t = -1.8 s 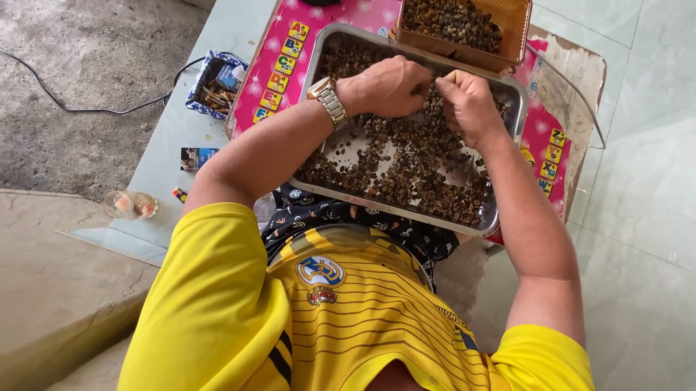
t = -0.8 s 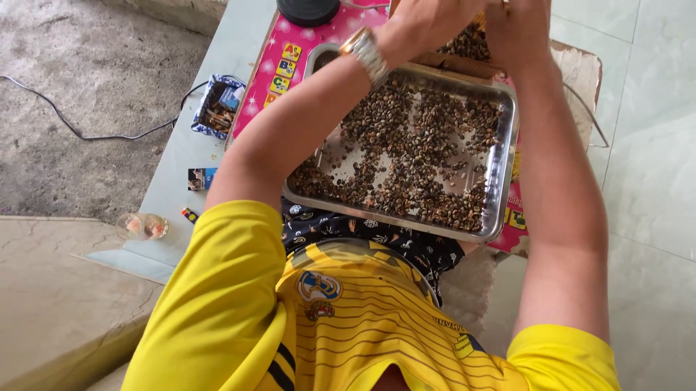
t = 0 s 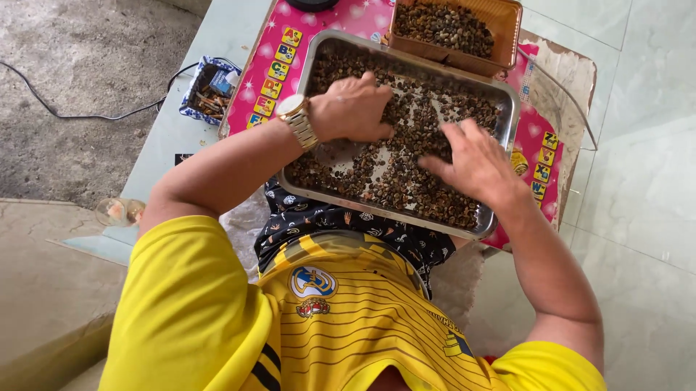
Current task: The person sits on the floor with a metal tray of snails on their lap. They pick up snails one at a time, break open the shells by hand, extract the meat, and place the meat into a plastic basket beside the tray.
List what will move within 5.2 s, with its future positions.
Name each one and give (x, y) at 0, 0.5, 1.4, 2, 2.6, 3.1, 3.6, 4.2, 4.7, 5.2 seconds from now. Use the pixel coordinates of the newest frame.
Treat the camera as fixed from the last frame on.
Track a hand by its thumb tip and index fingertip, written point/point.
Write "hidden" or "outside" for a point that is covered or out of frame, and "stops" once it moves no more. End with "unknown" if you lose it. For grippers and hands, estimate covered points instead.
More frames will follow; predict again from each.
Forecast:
left hand: (389, 135)/(380, 108) (403, 98)/(402, 105) (402, 86)/(400, 85) (405, 75)/(407, 84) (403, 92)/(399, 93) (408, 84)/(404, 89) (400, 99)/(396, 98) (403, 92)/(404, 82) (411, 87)/(405, 94) (403, 91)/(405, 94)
right hand: (416, 162)/(440, 126) (421, 112)/(425, 118) (418, 101)/(418, 96) (414, 106)/(418, 95) (417, 100)/(423, 98) (427, 94)/(422, 92) (416, 108)/(420, 104) (420, 100)/(424, 87) (427, 91)/(427, 96) (418, 109)/(418, 98)

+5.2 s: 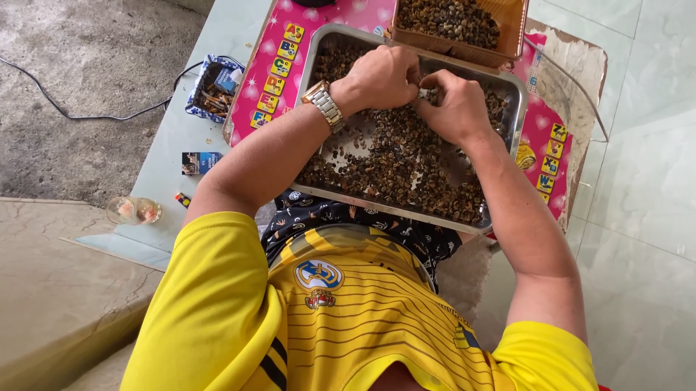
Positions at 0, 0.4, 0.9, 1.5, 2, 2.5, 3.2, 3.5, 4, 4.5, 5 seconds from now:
left hand: (406, 88)/(408, 91) (405, 95)/(402, 93) (417, 86)/(412, 98) (466, 21)/(455, 24) (361, 125)/(356, 111) (406, 102)/(404, 101) (418, 76)/(403, 79) (425, 58)/(399, 73) (416, 86)/(417, 79) (410, 83)/(412, 83) (406, 80)/(407, 81)
right hand: (422, 105)/(422, 94) (412, 106)/(417, 103) (445, 86)/(443, 84) outside (444, 179)/(455, 148) (429, 105)/(439, 91) (431, 85)/(432, 83) (433, 89)/(427, 95) (435, 88)/(429, 86) (431, 90)/(427, 90) (428, 98)/(426, 82)

